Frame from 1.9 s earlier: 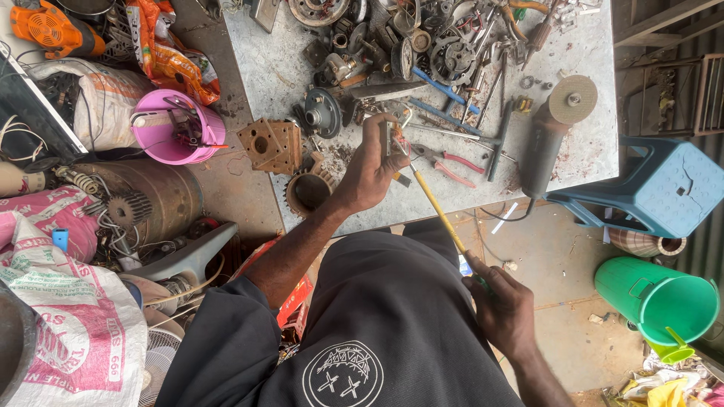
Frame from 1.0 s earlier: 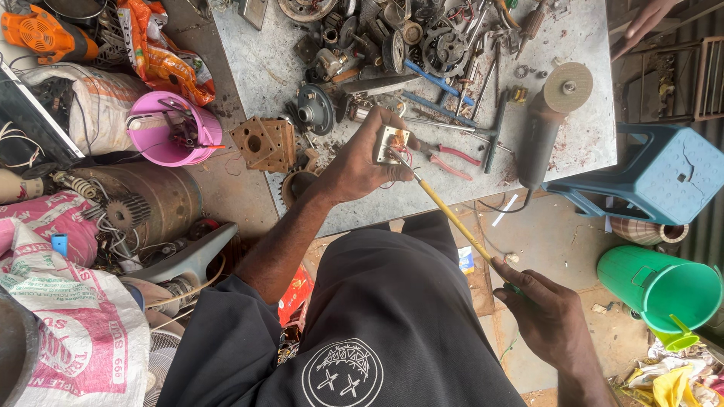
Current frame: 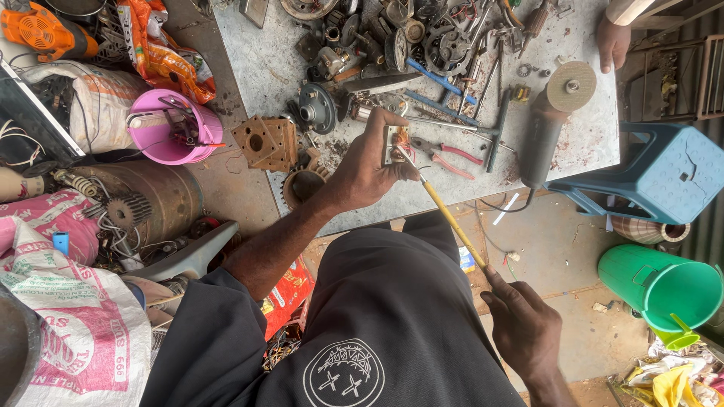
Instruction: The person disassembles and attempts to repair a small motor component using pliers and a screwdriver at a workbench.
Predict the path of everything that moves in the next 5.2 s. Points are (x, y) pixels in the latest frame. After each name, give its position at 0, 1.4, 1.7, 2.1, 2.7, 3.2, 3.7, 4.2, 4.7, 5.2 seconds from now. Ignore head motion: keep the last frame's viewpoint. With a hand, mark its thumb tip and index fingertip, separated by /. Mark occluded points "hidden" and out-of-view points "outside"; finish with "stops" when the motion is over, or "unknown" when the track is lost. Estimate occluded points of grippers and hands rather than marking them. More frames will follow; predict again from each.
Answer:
small motor component with copper windings: (398, 146) (413, 196) (415, 219) (411, 231) (398, 243) (402, 217) (404, 221) (406, 227) (406, 227) (375, 200)
long yellow screwdriver with green handle: (464, 239) (468, 255) (465, 270) (457, 281) (461, 276) (464, 271) (464, 270) (458, 272) (453, 273) (472, 261)
left hand: (420, 176)/(403, 125) (439, 223)/(428, 186) (439, 243)/(427, 211) (433, 256)/(425, 223) (407, 267)/(407, 240) (415, 246)/(415, 209) (424, 245)/(416, 211) (428, 253)/(416, 216) (426, 252)/(415, 218) (395, 228)/(385, 194)
right hand: (482, 300)/(487, 270) (460, 252)/(456, 227) (441, 247)/(442, 237) (439, 256)/(433, 257) (466, 251)/(455, 265) (438, 254)/(434, 244) (433, 249)/(431, 244) (436, 250)/(429, 251) (435, 251)/(425, 257) (466, 237)/(461, 237)

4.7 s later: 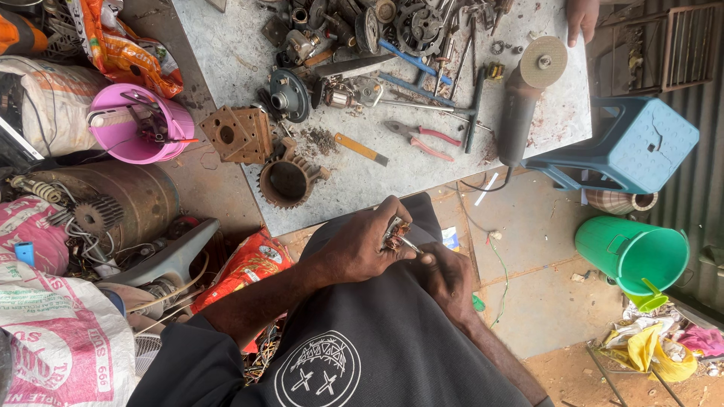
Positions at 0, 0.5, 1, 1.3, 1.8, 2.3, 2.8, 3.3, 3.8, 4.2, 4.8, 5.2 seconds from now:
small motor component with copper windings: (395, 234) (361, 208) (384, 215) (371, 202) (384, 210) (386, 209) (377, 202) (381, 205) (375, 198) (375, 200) (374, 207) (375, 210)
long yellow screwdriver with green handle: (443, 275) (462, 262) (437, 253) (439, 247) (430, 241) (432, 244) (432, 239) (434, 240) (439, 243) (444, 244) (438, 248) (435, 249)
left hand: (416, 259)/(403, 224) (383, 237)/(371, 201) (400, 226)/(401, 205) (386, 211)/(374, 190) (392, 220)/(400, 188) (390, 221)/(397, 193) (377, 207)/(384, 191) (383, 210)/(389, 189) (376, 213)/(384, 179) (378, 215)/(384, 180) (398, 231)/(385, 187) (400, 230)/(385, 191)
right hand: (425, 254)/(415, 259) (455, 239)/(450, 238) (429, 238)/(425, 240) (427, 233)/(426, 235) (416, 226)/(417, 238) (417, 226)/(416, 236) (413, 224)/(410, 231) (420, 225)/(416, 231) (415, 222)/(412, 220) (414, 225)/(412, 216) (409, 227)/(409, 222) (407, 229)/(404, 221)

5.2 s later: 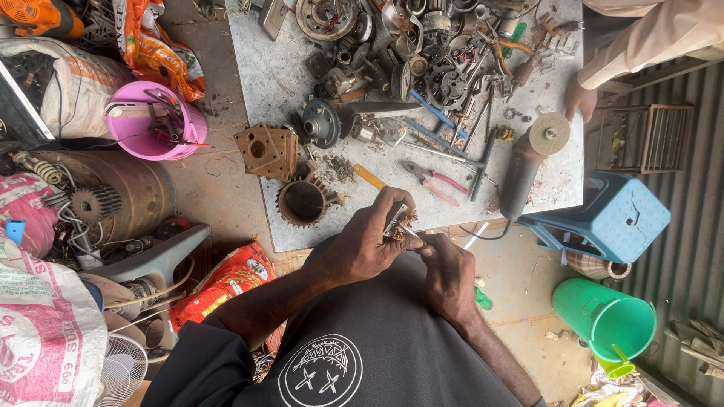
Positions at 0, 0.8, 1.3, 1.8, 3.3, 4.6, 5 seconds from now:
small motor component with copper windings: (399, 222) (395, 220) (394, 229) (392, 233) (336, 233) (400, 241) (431, 231)
long yellow screwdriver with green handle: (446, 266) (454, 265) (446, 267) (440, 271) (348, 182) stops
pliers with red-pink handles: (432, 179) (432, 179) (432, 179) (432, 179) (431, 166) (460, 224) (487, 196)
left hand: (422, 243)/(411, 205) (415, 246)/(406, 206) (416, 246)/(406, 214) (416, 253)/(408, 224) (339, 239)/(336, 228) (401, 233)/(400, 225) (437, 257)/(426, 212)
right hand: (423, 244)/(418, 238) (427, 246)/(424, 242) (424, 246)/(420, 247) (424, 253)/(413, 256) (427, 176)/(439, 154) (459, 250)/(450, 242) (492, 215)/(501, 179)

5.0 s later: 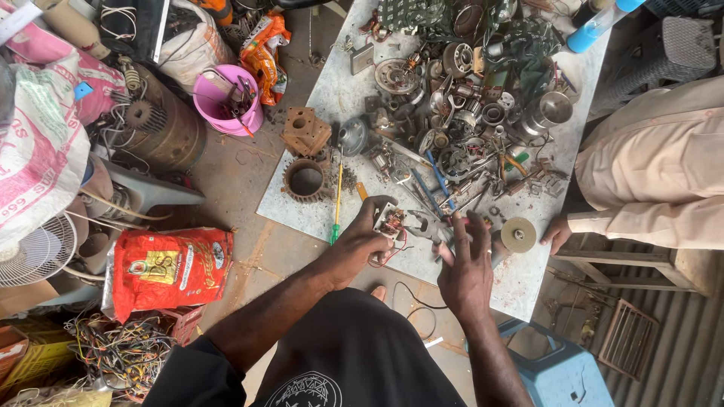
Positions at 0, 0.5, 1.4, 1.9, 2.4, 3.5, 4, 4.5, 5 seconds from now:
small motor component with copper windings: (391, 222) (393, 221) (396, 235) (391, 235) (381, 236) (381, 238) (377, 234) stops
pliers with red-pink handles: (441, 235) (434, 230) (438, 240) (431, 248) (421, 247) (430, 244) (424, 237) stops
left hand: (387, 242)/(395, 208) (405, 241)/(395, 198) (413, 246)/(396, 212) (404, 247)/(395, 218) (396, 254)/(390, 219) (385, 257)/(383, 214) (382, 256)/(373, 208) (380, 256)/(373, 207) (377, 254)/(374, 215)
right hand: (439, 246)/(455, 213) (432, 245)/(451, 208) (444, 243)/(456, 220) (432, 255)/(441, 234) (418, 262)/(424, 228) (424, 257)/(449, 222) (421, 255)/(445, 216) (423, 253)/(443, 214) (429, 250)/(432, 214)

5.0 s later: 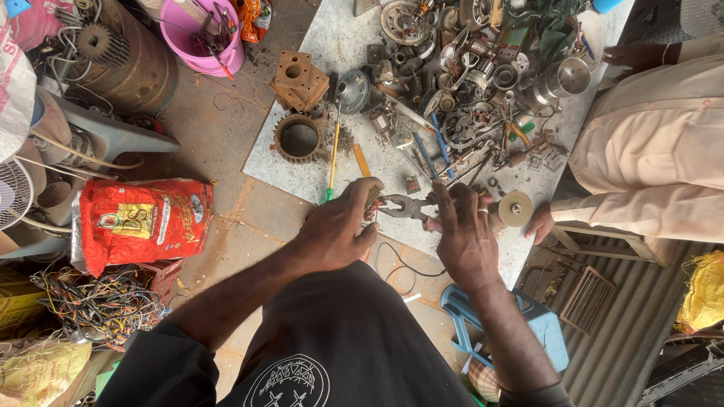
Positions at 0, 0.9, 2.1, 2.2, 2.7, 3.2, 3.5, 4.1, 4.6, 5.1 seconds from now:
small motor component with copper windings: (371, 207) (350, 221) (357, 215) (358, 215) (356, 197) (361, 193) (367, 197) (371, 206) (379, 207) (372, 196)
pliers with red-pink handles: (425, 211) (398, 235) (404, 214) (410, 220) (397, 229) (400, 223) (401, 222) (396, 228) (397, 232) (399, 225)
left hand: (374, 225)/(373, 182) (349, 225)/(356, 209) (346, 219)/(359, 200) (354, 224)/(359, 195) (362, 215)/(353, 183) (367, 216)/(355, 177) (374, 221)/(364, 169) (391, 221)/(376, 179) (389, 225)/(377, 181) (384, 213)/(375, 169)
right hand: (429, 219)/(436, 181) (397, 255)/(398, 235) (403, 228)/(406, 218) (409, 240)/(411, 227) (397, 253)/(411, 220) (395, 240)/(425, 207) (394, 239)/(427, 208) (391, 239)/(420, 204) (390, 239)/(415, 211) (396, 241)/(410, 216)

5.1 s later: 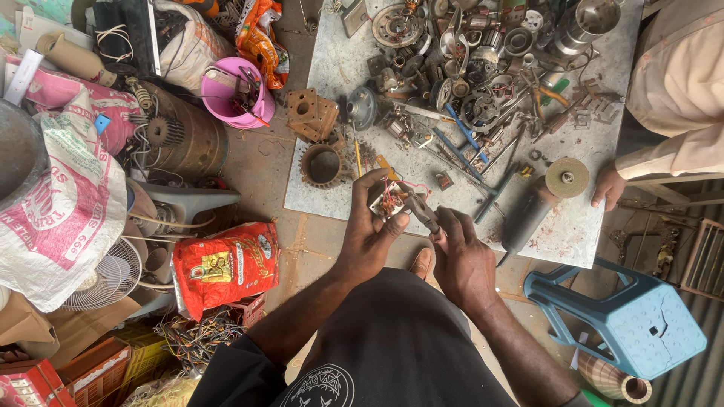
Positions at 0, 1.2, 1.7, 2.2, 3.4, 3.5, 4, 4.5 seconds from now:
pliers with red-pink handles: (431, 222) (443, 215) (444, 220) (442, 215) (444, 214) (444, 212) (448, 213) (453, 207)
right hand: (432, 237)/(440, 211) (447, 222)/(463, 198) (447, 224)/(465, 214) (447, 219)/(460, 207) (447, 220)/(467, 204) (449, 218)/(466, 204) (455, 215)/(471, 206) (459, 214)/(471, 196)

